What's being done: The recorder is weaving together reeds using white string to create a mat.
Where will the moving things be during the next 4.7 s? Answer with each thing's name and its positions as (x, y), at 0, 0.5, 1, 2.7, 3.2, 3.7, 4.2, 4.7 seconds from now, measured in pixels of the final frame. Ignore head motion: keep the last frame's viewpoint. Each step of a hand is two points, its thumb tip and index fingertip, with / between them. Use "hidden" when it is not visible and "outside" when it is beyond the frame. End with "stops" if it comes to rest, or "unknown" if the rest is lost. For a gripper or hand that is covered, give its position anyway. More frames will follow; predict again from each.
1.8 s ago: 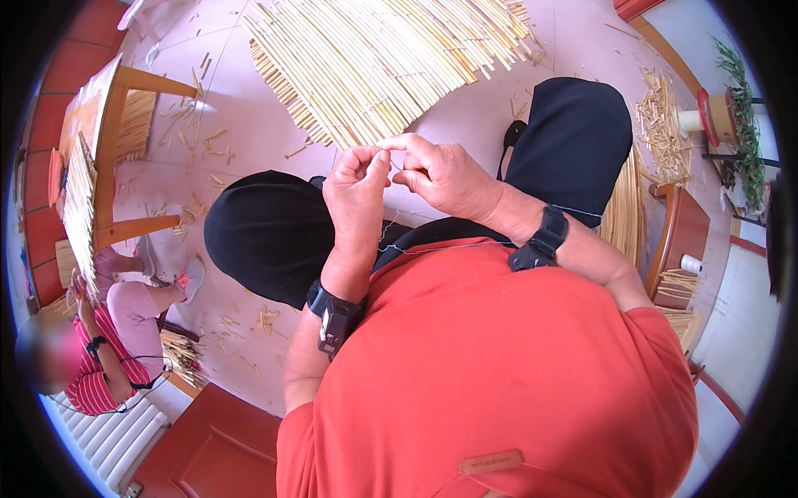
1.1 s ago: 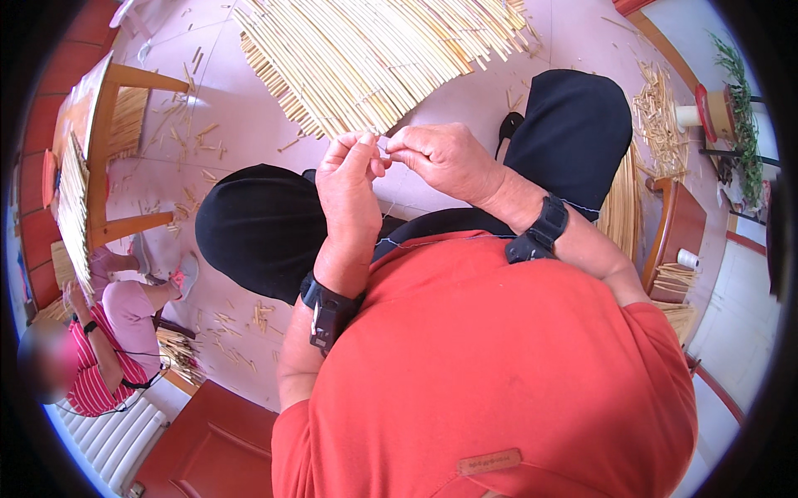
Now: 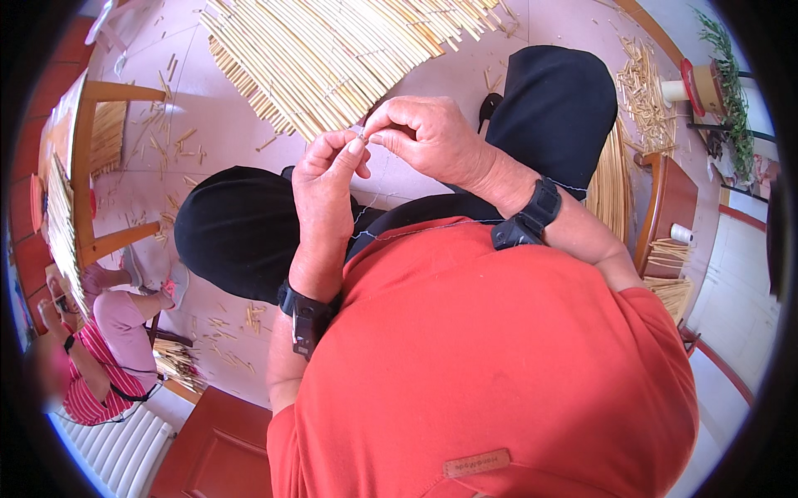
white string: (363, 136) (364, 130) (369, 121) (351, 89) (343, 90) stops
left hand: (359, 141)/(361, 140) (357, 137)/(356, 138) (340, 136)/(337, 123) (339, 97)/(336, 94) (334, 94)/(331, 91) (336, 97)/(333, 93) (332, 97)/(332, 94) (331, 101)/(327, 96)
right hand: (376, 135)/(374, 132) (375, 128)/(374, 123) (380, 115)/(376, 119) (358, 81)/(358, 91) (344, 87)/(350, 97) (343, 86)/(350, 98) (343, 87)/(345, 91) (347, 92)/(347, 93)

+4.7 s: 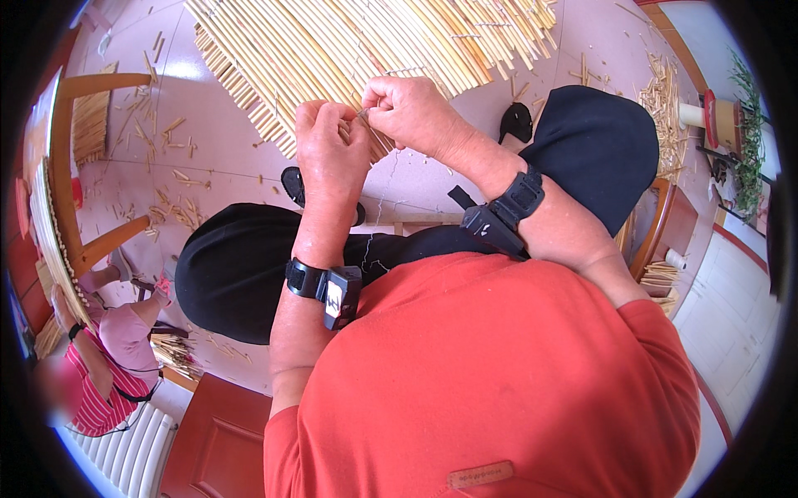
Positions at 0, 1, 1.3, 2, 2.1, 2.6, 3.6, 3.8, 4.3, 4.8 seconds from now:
white string: (363, 115) (362, 114) (366, 114) (365, 114) (363, 112) (347, 118) (352, 119) stops
left hand: (352, 122)/(348, 116) (351, 119)/(342, 116) (358, 121)/(353, 116) (351, 121)/(348, 112) (345, 116)/(340, 112) (336, 114)/(331, 119) (343, 121)/(340, 117) stops
right hand: (373, 114)/(372, 113) (374, 112)/(372, 114) (370, 113)/(369, 115) (371, 110)/(370, 112) (370, 106)/(369, 110) (356, 115)/(357, 113) stops

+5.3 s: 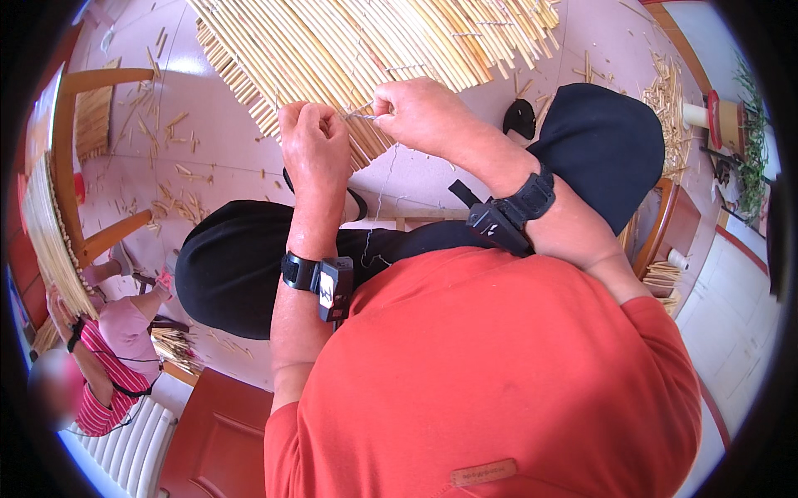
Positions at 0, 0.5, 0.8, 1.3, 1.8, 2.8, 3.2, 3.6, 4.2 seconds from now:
white string: (363, 117) (373, 138) (372, 142) (362, 131) (355, 127) (362, 117) (357, 119) stops
left hand: (331, 119)/(328, 118) (333, 118)/(328, 113) (344, 143)/(336, 135) (353, 133)/(346, 125) (350, 132)/(345, 126) (355, 128)/(359, 125) (353, 128)/(354, 126) (355, 137)/(352, 138) (350, 138)/(350, 147)
right hand: (380, 118)/(384, 115) (378, 134)/(383, 140) (382, 138)/(387, 143) (380, 113)/(383, 110) (364, 115)/(369, 111) (375, 106)/(373, 98) (368, 110)/(370, 104) stops

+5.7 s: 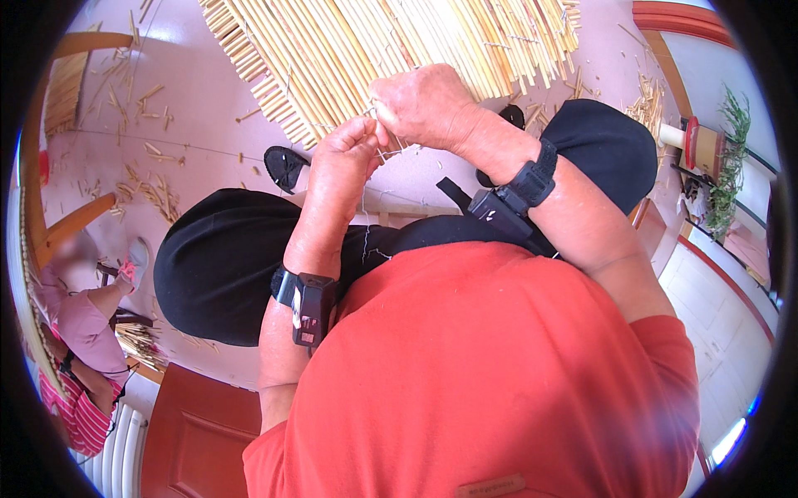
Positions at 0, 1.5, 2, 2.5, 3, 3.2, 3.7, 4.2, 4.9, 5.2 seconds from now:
white string: (374, 118) (438, 217) (419, 221) (389, 226) (393, 219) (394, 219) (394, 155) (384, 122) (386, 133) (381, 156)
scissors with orange handles: hidden (563, 183) hidden hidden hidden (652, 168) (431, 77) (377, 50) (375, 55) (387, 42)
left hand: (377, 131)/(389, 134) (308, 106)/(294, 101) (288, 124)/(277, 122) (317, 123)/(305, 123) (345, 109)/(338, 109) (361, 100)/(356, 99) (371, 93)/(362, 90) (376, 97)/(363, 93) (377, 98)/(362, 94) (370, 91)/(360, 91)
right hand: (376, 121)/(391, 103) (605, 186)/(598, 183) (502, 188)/(502, 184) (516, 205)/(518, 202) (554, 183)/(556, 178) (646, 167)/(642, 156) (435, 92)/(441, 58) (401, 72)/(390, 43) (396, 77)/(387, 48) (394, 71)/(394, 39)

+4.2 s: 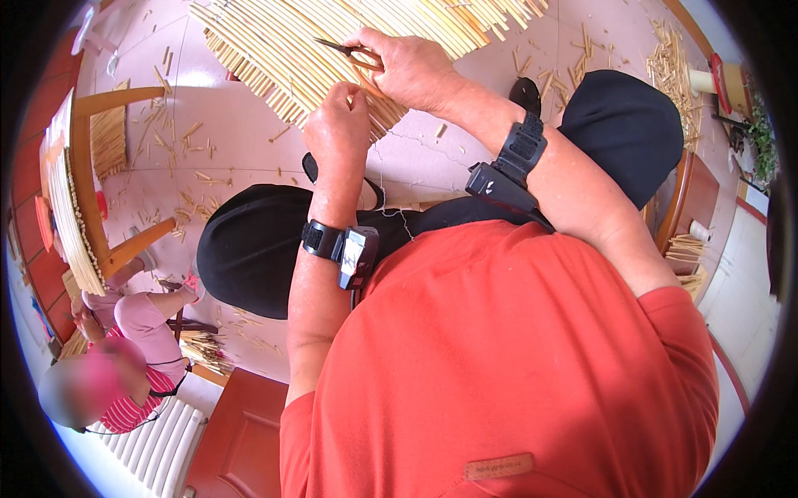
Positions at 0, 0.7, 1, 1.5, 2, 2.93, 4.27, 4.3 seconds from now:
white string: (372, 112) (375, 121) (376, 142) (393, 209) (393, 209) (394, 209) (405, 221) (405, 221)
scissors with orange handles: (354, 55) (354, 58) (358, 45) (394, 119) (390, 118) (395, 111) (485, 122) (485, 120)
left hand: (360, 93)/(351, 93) (362, 94)/(351, 94) (351, 89)/(345, 92) (342, 92)/(335, 97) (342, 92)/(337, 98) (333, 95)/(339, 105) (405, 187)/(398, 179) (409, 185)/(404, 177)
right hand: (371, 66)/(352, 46) (366, 72)/(351, 51) (356, 67)/(350, 42) (384, 101)/(373, 127) (379, 100)/(366, 127) (389, 93)/(376, 118) (487, 136)/(495, 126) (484, 132)/(491, 121)

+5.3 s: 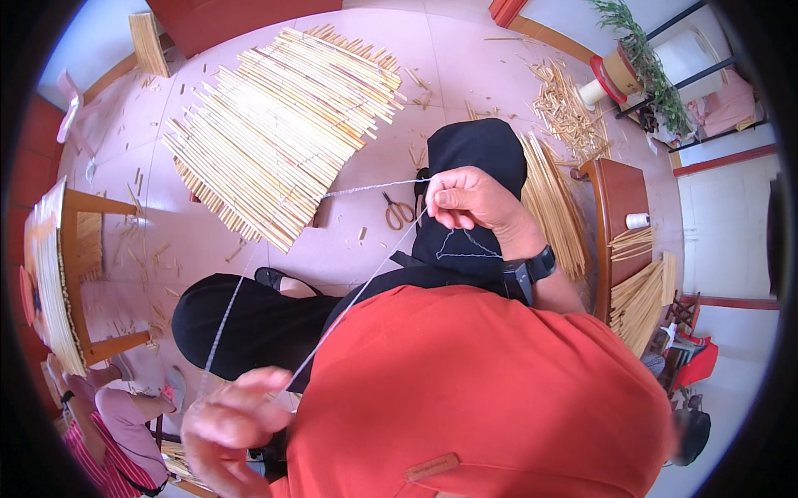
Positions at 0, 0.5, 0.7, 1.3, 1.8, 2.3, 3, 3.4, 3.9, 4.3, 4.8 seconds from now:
white string: (418, 218) (484, 229) (519, 257) (420, 274) (457, 206) (474, 181) (450, 231) (436, 248) (405, 255) (402, 228) (387, 244)
left hand: outside (320, 495)/(331, 492) (414, 475)/(436, 470) (522, 377)/(520, 365) (440, 271)/(464, 239) (222, 158)/(242, 173) (334, 226)/(328, 171) (414, 261)/(410, 265) (381, 256)/(377, 227) (372, 237)/(377, 234) (365, 248)/(355, 228)
right hand: (433, 195)/(436, 214) (559, 154)/(548, 167) (541, 167)/(534, 178) (323, 208)/(323, 235) (477, 203)/(478, 223) (521, 190)/(511, 206) (492, 221)/(490, 230) (459, 244)/(462, 243) (423, 252)/(426, 248) (424, 233)/(423, 229) (407, 246)/(410, 243)

